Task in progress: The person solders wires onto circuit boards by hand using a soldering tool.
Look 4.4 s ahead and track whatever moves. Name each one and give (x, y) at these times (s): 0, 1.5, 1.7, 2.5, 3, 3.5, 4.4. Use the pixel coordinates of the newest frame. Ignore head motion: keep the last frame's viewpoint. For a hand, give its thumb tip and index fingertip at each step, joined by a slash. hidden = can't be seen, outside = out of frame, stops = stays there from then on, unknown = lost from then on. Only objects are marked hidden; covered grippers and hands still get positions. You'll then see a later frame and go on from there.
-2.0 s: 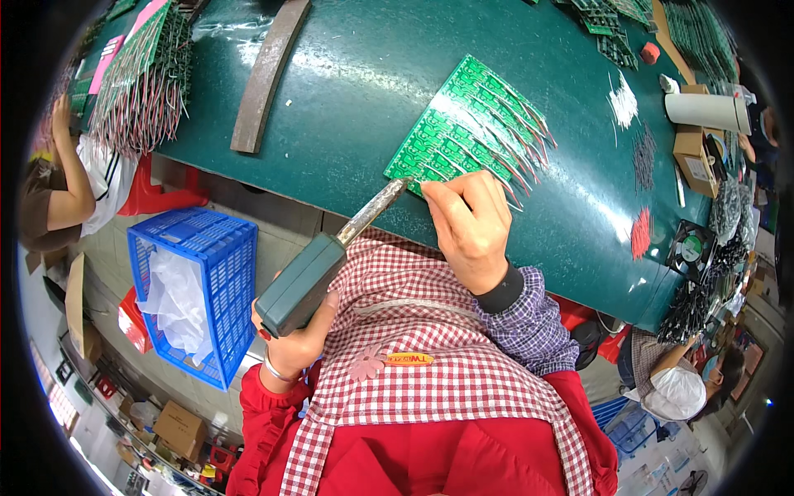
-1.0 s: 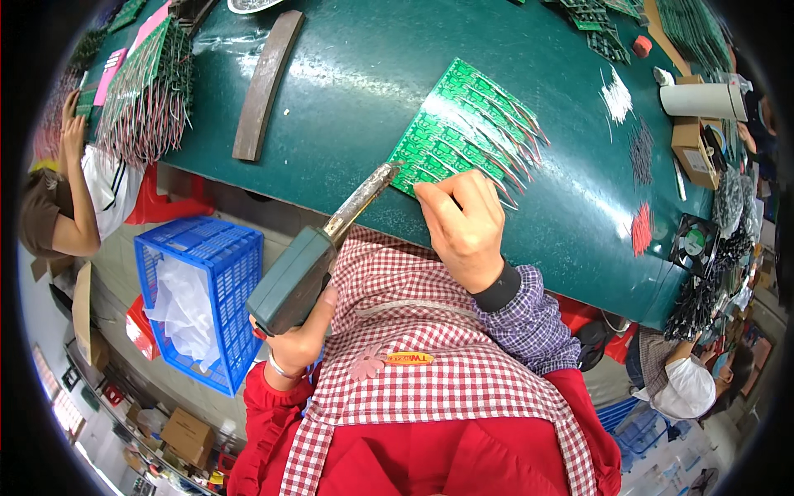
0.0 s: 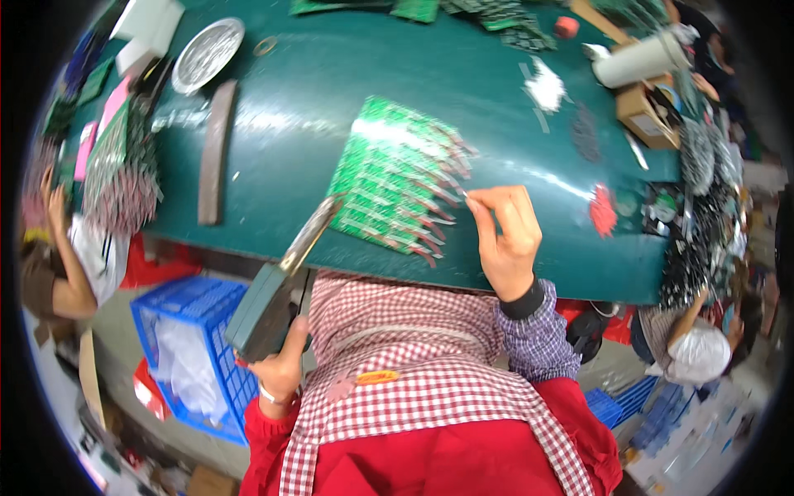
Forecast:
dark green soldering gun: (269, 295) (297, 234) (300, 234) (298, 237) (306, 236) (330, 226) (332, 221)
left hand: (303, 321)/(285, 299) (324, 269)/(310, 244) (325, 269)/(311, 244) (324, 271)/(310, 246) (323, 268)/(312, 245) (350, 266)/(329, 248) (354, 263)/(329, 240)
right hand: (476, 202)/(480, 195) (584, 128)/(588, 127) (586, 130)/(590, 128) (579, 145)/(578, 146) (578, 151)/(577, 152) (576, 156)/(576, 160) (571, 162)/(571, 167)

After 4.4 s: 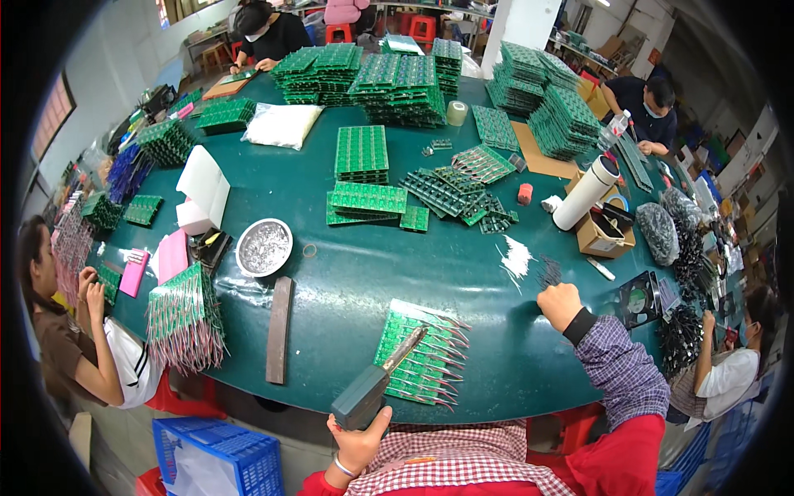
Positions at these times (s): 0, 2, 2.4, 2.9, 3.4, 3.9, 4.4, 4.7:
dark green soldering gun: (371, 386) (365, 372) (365, 371) (371, 366) (364, 368) (340, 358) (337, 353) (343, 364)
left hand: (391, 414)/(369, 399) (385, 398)/(377, 381) (385, 398)/(378, 381) (391, 394)/(383, 377) (386, 393)/(378, 377) (363, 386)/(360, 368) (368, 381)/(351, 360) (371, 390)/(352, 366)
right hand: (547, 304)/(548, 307) (541, 317)/(544, 320) (540, 319)/(542, 321) (537, 317)/(539, 320) (534, 316)/(536, 318) (468, 312)/(464, 308) (440, 312)/(433, 303) (436, 322)/(427, 312)

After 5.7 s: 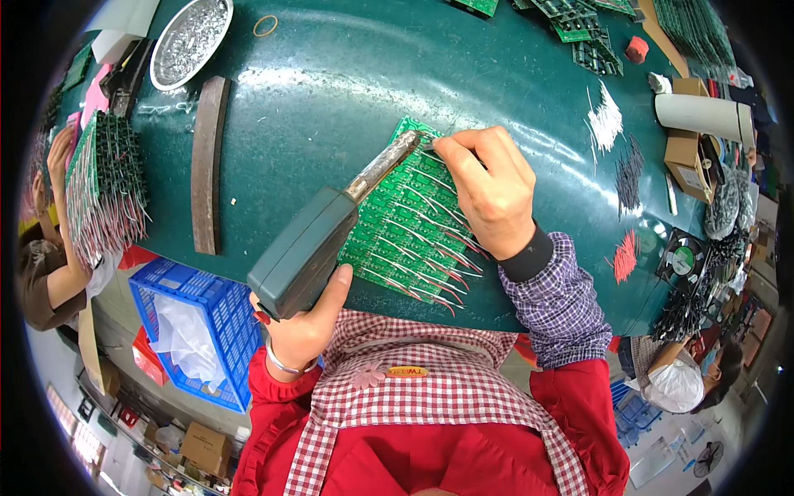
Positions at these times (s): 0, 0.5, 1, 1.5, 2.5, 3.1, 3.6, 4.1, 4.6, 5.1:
dark green soldering gun: (321, 231) (323, 231) (314, 235) (309, 243) (321, 249) (321, 251) (312, 256) (314, 255) (307, 263) (313, 267)
small bunch of short black wires: (431, 145) (429, 145) (429, 145) (432, 151) (422, 159) (422, 158) (421, 158) (422, 159) (417, 173) (414, 173)
left hand: (338, 274)/(323, 246) (338, 274)/(326, 250) (336, 276)/(321, 246) (333, 281)/(316, 251) (337, 288)/(326, 266) (337, 288)/(323, 265) (336, 291)/(322, 270) (336, 290)/(322, 267) (329, 298)/(314, 270) (338, 301)/(323, 286)
right hand: (455, 164)/(446, 145) (453, 166)/(445, 146) (454, 165)/(445, 146) (453, 171)/(447, 152) (445, 181)/(436, 160) (446, 183)/(437, 159) (447, 181)/(438, 159) (446, 181)/(437, 161) (441, 194)/(433, 173) (439, 194)/(427, 176)

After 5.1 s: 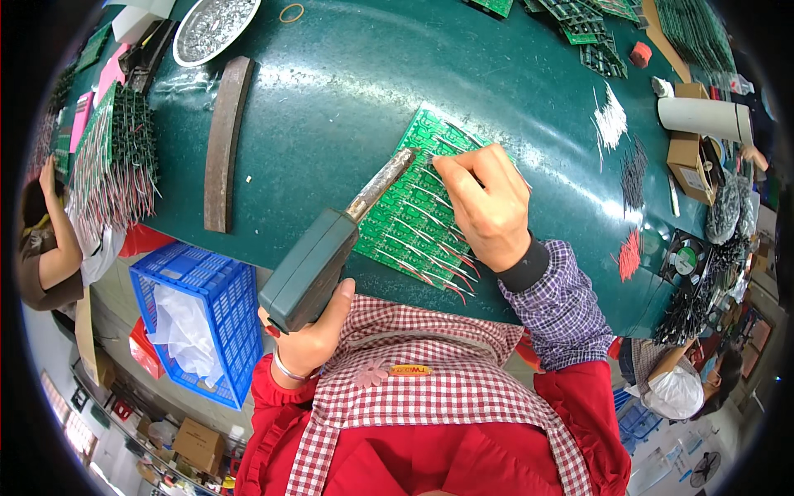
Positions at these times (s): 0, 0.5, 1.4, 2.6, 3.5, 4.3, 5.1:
dark green soldering gun: (325, 249) (332, 248) (321, 254) (330, 261) (318, 270) (321, 277) (312, 284)
small bunch of short black wires: (431, 160) (431, 160) (430, 159) (423, 173) (426, 177) (414, 189) (415, 188)
left hand: (349, 285)/(334, 269) (353, 285)/(342, 274) (346, 287)/(333, 272) (350, 298)/(341, 288) (341, 301)/(331, 289) (343, 308)/(334, 300) (336, 313)/(324, 293)
right hand: (453, 182)/(444, 162) (454, 181)/(445, 163) (452, 181)/(446, 161) (448, 195)/(437, 176) (448, 194)/(441, 179) (440, 206)/(428, 193) (439, 203)/(429, 192)

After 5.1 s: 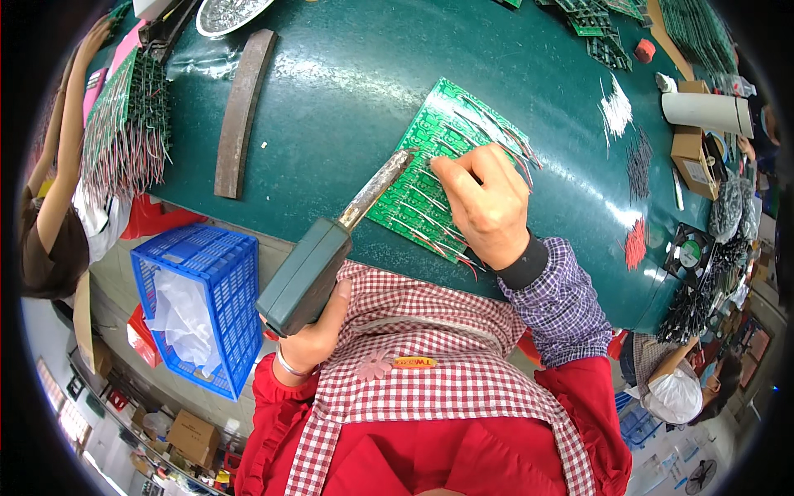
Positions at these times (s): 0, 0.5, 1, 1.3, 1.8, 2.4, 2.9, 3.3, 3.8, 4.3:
dark green soldering gun: (319, 257) (316, 261) (321, 267) (326, 265) (314, 269) (317, 269) (312, 278) (320, 276) stops
small bunch of short black wires: (428, 161) (425, 177) (421, 177) (420, 176) (419, 177) (421, 175) (412, 191) stops
left hand: (342, 288)/(331, 266) (341, 291)/(328, 273) (343, 298)/(335, 286) (345, 298)/(337, 288) (336, 299)/(329, 285) (340, 299)/(329, 286) (334, 306)/(325, 291) (340, 309)/(332, 299) (339, 310)/(327, 295) (339, 309)/(334, 299)
right hand: (451, 178)/(442, 165) (445, 190)/(440, 179) (443, 191)/(435, 181) (445, 190)/(434, 180) (446, 191)/(435, 181) (444, 188)/(436, 179) (435, 203)/(429, 195) stops

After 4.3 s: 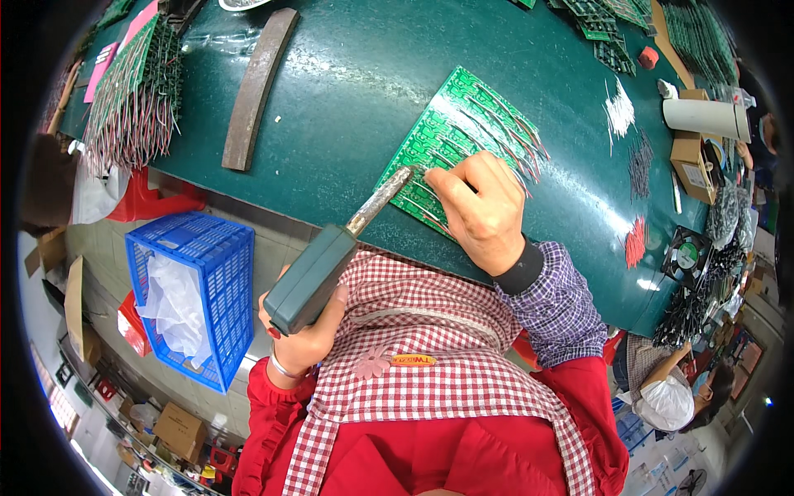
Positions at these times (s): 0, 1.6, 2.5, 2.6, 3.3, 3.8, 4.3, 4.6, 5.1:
dark green soldering gun: (325, 259) (319, 260) (311, 267) (310, 269) (321, 272) (321, 273) (316, 274) (314, 276) (313, 282)
small bunch of short black wires: (423, 174) (422, 173) (425, 178) (423, 182) (415, 187) (414, 186) (415, 186) (416, 187) (408, 199)
left hand: (341, 293)/(337, 282) (338, 291)/(329, 278) (335, 294)/(324, 276) (334, 296)/(323, 278) (337, 302)/(328, 284) (339, 302)/(329, 286) (338, 304)/(327, 289) (337, 308)/(330, 297) (331, 313)/(321, 297)
right hand: (447, 188)/(439, 179) (443, 185)/(437, 178) (443, 189)/(441, 180) (441, 194)/(439, 186) (436, 199)/(432, 193) (434, 197)/(431, 192) (435, 197)/(431, 192) (433, 196)/(431, 192) (424, 205)/(423, 201)

